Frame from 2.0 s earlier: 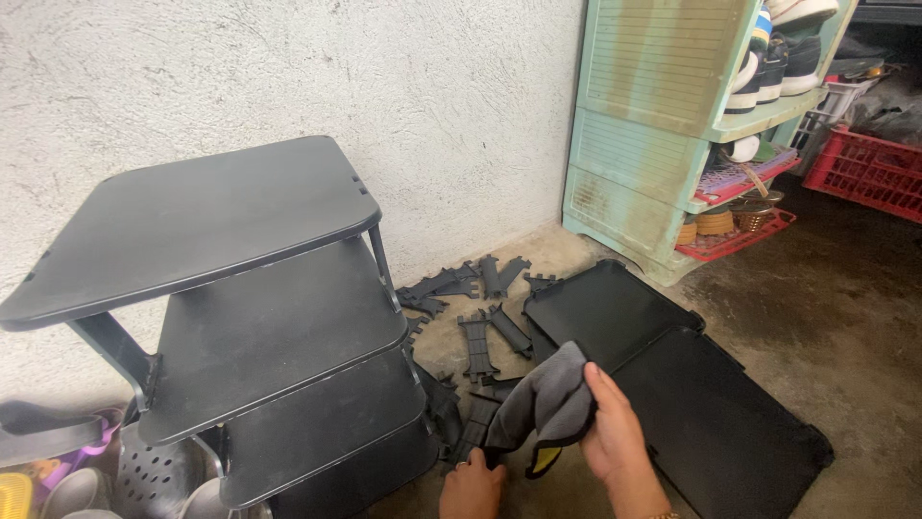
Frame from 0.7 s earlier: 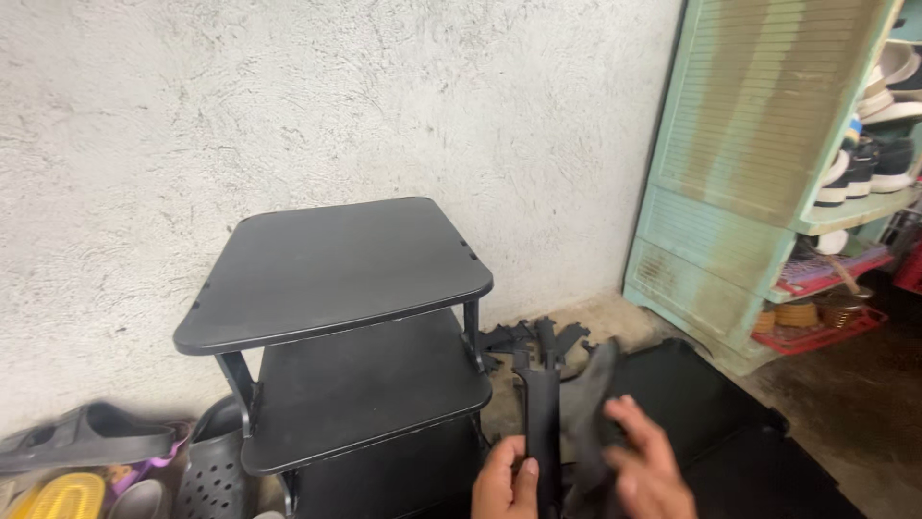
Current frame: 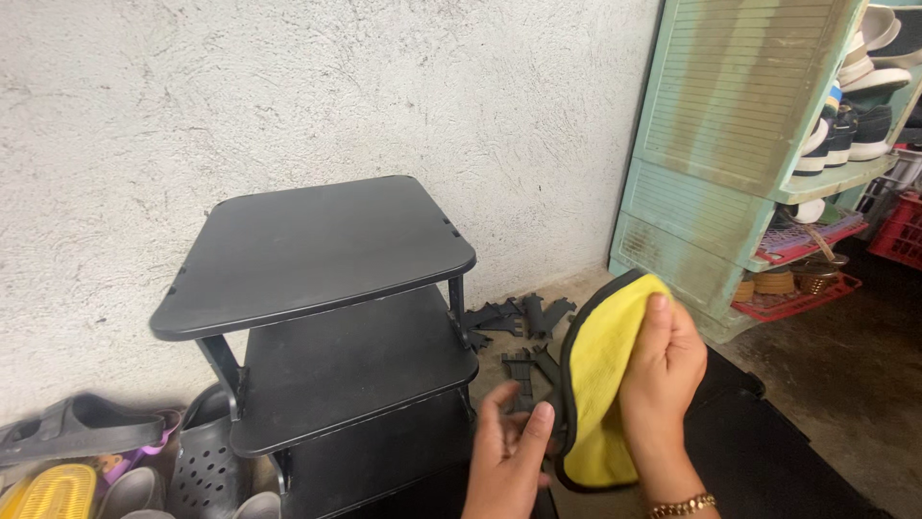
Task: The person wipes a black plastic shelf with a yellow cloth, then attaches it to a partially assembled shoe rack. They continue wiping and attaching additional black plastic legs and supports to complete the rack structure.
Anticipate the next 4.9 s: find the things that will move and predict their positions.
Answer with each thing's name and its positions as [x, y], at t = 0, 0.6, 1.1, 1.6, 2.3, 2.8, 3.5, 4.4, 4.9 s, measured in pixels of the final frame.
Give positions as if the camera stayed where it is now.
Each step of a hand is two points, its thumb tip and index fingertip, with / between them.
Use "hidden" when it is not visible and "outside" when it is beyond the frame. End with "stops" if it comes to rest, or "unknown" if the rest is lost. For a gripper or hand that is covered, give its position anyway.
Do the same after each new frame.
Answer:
yellow and gray cloth: [602, 382] [527, 431] [565, 420] [537, 403] [529, 420] [553, 430] [559, 438] [566, 429] [523, 448]
black plastic rack leg: [545, 461] [453, 390] [451, 360] [435, 334] [438, 331] [482, 363] [497, 376] [476, 371] [487, 342]
left hand: [539, 406]/[509, 398] [389, 337]/[376, 314] [430, 362]/[358, 316] [460, 380]/[441, 312] [477, 389]/[478, 331] [538, 416]/[524, 360] [560, 440]/[547, 387] [538, 423]/[534, 376] [467, 374]/[506, 352]
right hand: [652, 309]/[629, 335] [566, 459]/[544, 432] [602, 403]/[590, 379] [555, 410]/[547, 372] [533, 401]/[513, 400] [560, 431]/[535, 399] [564, 440]/[543, 404] [562, 428]/[547, 425] [524, 440]/[519, 437]

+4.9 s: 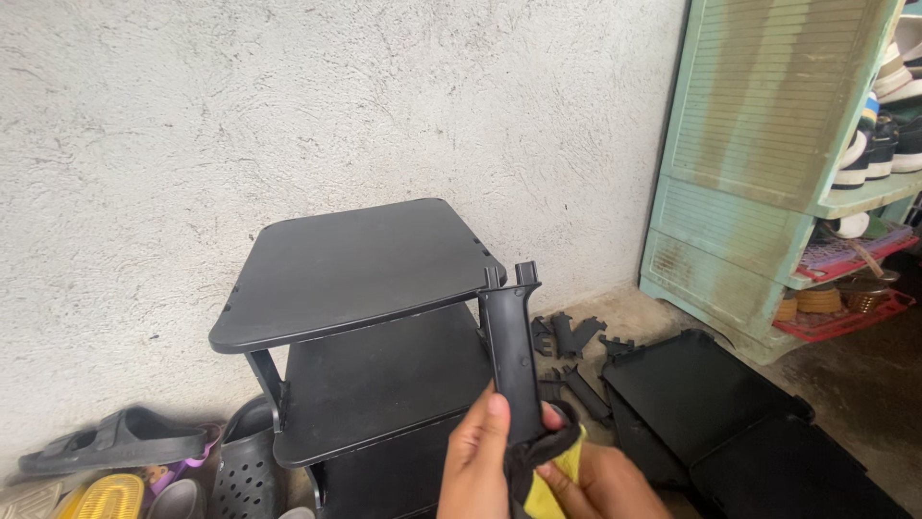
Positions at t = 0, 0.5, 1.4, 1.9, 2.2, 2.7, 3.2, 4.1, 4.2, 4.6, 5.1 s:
yellow and gray cloth: [550, 469] [597, 462] [595, 384] [603, 430] [623, 426] [540, 477] [613, 436] [557, 511] outside outside outside
black plastic rack leg: [511, 360] [608, 396] [567, 428] [588, 422] [587, 432] [547, 392] [580, 435] [558, 401] [564, 397] [547, 399] [541, 393]
left hand: [492, 392]/[530, 370] [549, 430]/[579, 414] [532, 409]/[567, 403] [556, 427]/[582, 403] [566, 429]/[592, 409] [510, 419]/[531, 392] [553, 434]/[585, 416] [533, 419]/[541, 383] [539, 424]/[549, 385] [520, 426]/[531, 393] [513, 422]/[524, 398]
right hand: [551, 460]/[545, 457] [579, 459]/[572, 442] [609, 443]/[602, 372] [602, 425]/[613, 391] [602, 421]/[653, 375] [524, 483]/[527, 460] [583, 447]/[628, 384] [549, 488]/[547, 466] [553, 475]/[558, 463] [528, 495]/[530, 481] [533, 486]/[535, 467]

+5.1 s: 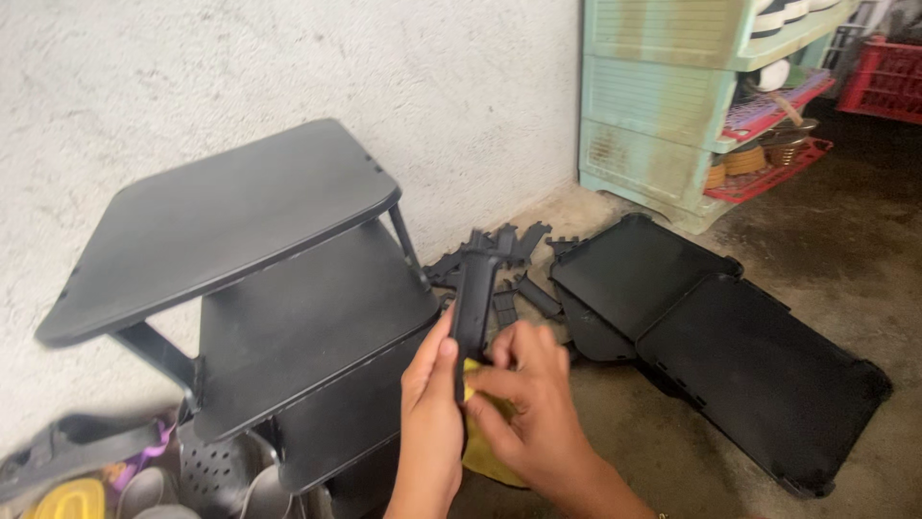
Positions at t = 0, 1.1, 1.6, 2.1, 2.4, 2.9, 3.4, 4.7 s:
yellow and gray cloth: [487, 440] [592, 340] [540, 390] [584, 372] [568, 405] [557, 360] [578, 392] [541, 412]
black plastic rack leg: [473, 310] [490, 320] [505, 340] [512, 347] [508, 351] [506, 352] [514, 355] [447, 335]
left hand: [446, 346]/[458, 319] [484, 366]/[455, 315] [504, 388]/[478, 331] [485, 384]/[477, 328] [476, 387]/[480, 331] [475, 386]/[477, 331] [478, 375]/[489, 325] [467, 348]/[475, 355]
right hand: [470, 405]/[469, 386] [632, 291]/[612, 275] [552, 308]/[551, 324] [594, 304]/[567, 325] [553, 344]/[574, 344] [617, 282]/[562, 297] [576, 310]/[576, 337] [537, 352]/[527, 354]

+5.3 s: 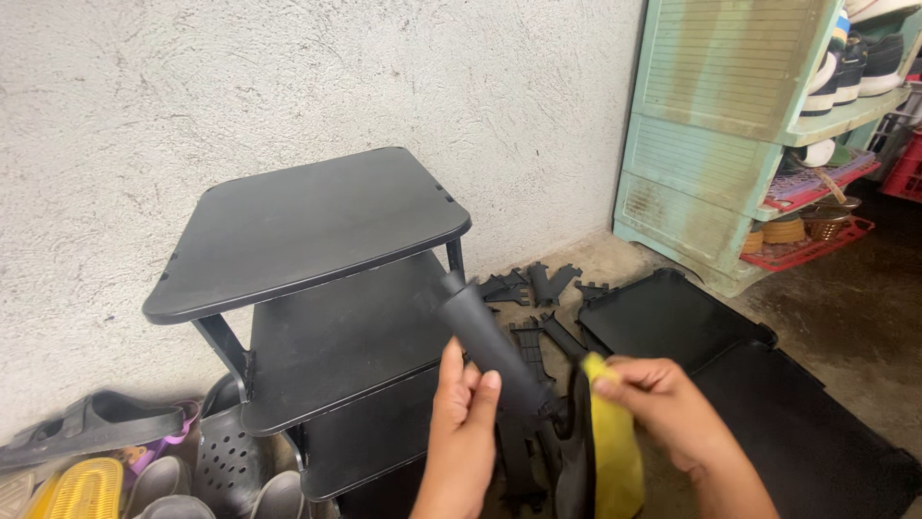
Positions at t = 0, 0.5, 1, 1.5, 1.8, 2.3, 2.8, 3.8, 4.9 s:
yellow and gray cloth: [605, 444] [552, 429] [630, 432] [589, 433] [586, 444] [578, 440] [615, 432] [496, 253] [310, 223]
black plastic rack leg: [493, 353] [534, 385] [553, 385] [524, 374] [521, 383] [520, 385] [531, 333] [239, 184] [270, 109]
left hand: [493, 379]/[478, 326] [509, 384]/[518, 348] [552, 421]/[532, 345] [524, 398]/[510, 341] [506, 411]/[527, 351] [498, 397]/[529, 354] [503, 381]/[483, 311] [321, 265]/[293, 202] [284, 149]/[279, 147]
right hand: [602, 385]/[594, 389] [562, 381]/[548, 379] [609, 359]/[593, 358] [589, 345]/[588, 365] [562, 390]/[587, 405] [592, 356]/[570, 351] [606, 349]/[585, 344] [560, 181]/[583, 168] [316, 152]/[314, 143]

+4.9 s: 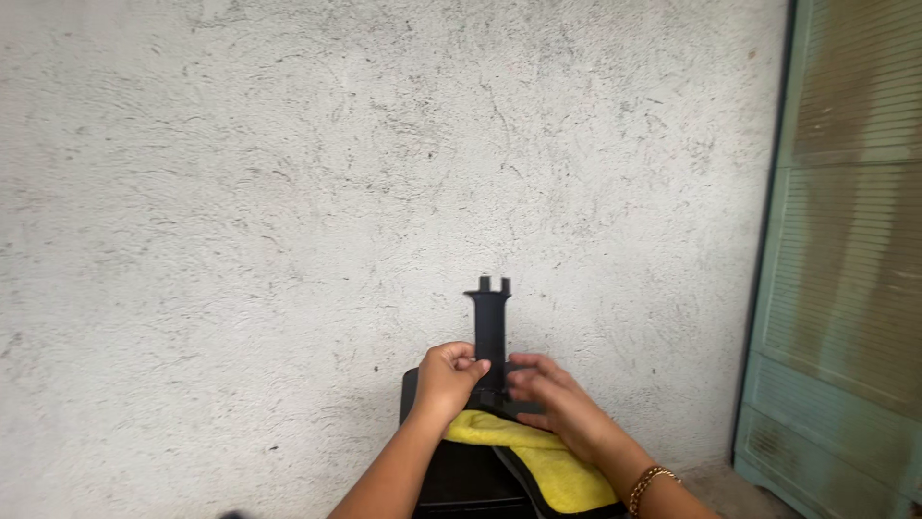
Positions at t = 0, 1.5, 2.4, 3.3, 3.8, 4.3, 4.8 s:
yellow and gray cloth: [533, 458] [533, 458] [533, 458] [533, 458] [547, 484] outside outside
black plastic rack leg: [490, 339] [552, 324] [561, 321] [564, 328] stops
left hand: [488, 363]/[483, 359] [530, 448]/[513, 395] [527, 446]/[513, 395] [533, 443]/[519, 392] [527, 439]/[507, 392] [690, 516]/[684, 499] outside
right hand: [521, 379]/[511, 363] [549, 332]/[559, 330] [556, 330]/[562, 328] [560, 338]/[566, 338] [556, 464]/[553, 424] outside outside

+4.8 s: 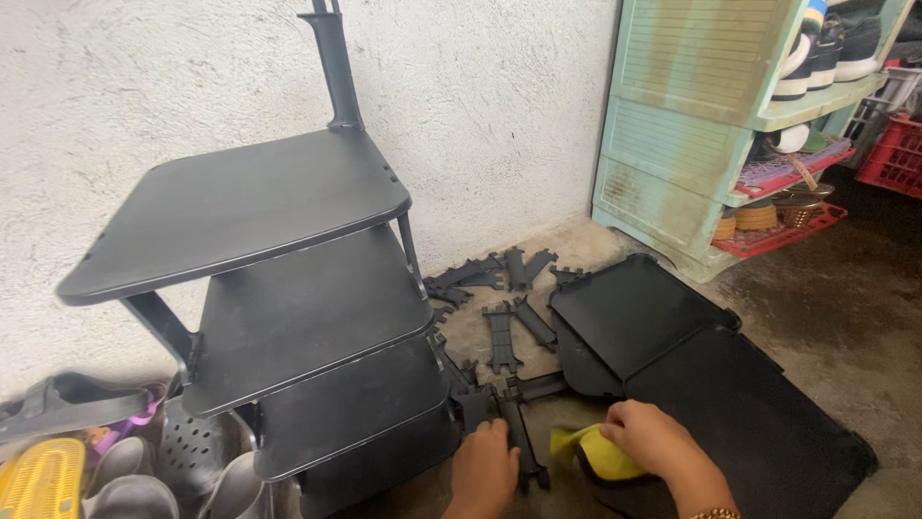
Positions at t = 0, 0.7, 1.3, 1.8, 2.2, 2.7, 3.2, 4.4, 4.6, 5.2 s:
yellow and gray cloth: [605, 461] [587, 419] [522, 356] [536, 326] [544, 332] [552, 331] [542, 370] [545, 349] [577, 353] [581, 370]
black plastic rack leg: [481, 425] [504, 348] [515, 318] [505, 312] [505, 359] [517, 366] [504, 364] [507, 382] [514, 374] [511, 384]
left hand: [517, 451]/[504, 437] [509, 380]/[500, 381] [486, 364]/[493, 317] [489, 341]/[496, 306] [487, 377]/[508, 334] [482, 393]/[511, 354] [472, 395]/[498, 349] [477, 392]/[514, 362] [473, 386]/[519, 364] [463, 384]/[503, 364]
right hand: [604, 431]/[609, 431] [589, 392]/[601, 391] [522, 328]/[525, 307] [535, 260]/[537, 246] [549, 315]/[566, 287] [554, 321]/[573, 299] [541, 333]/[550, 326] [563, 312]/[568, 295] [584, 308]/[577, 279] [604, 298]/[588, 298]

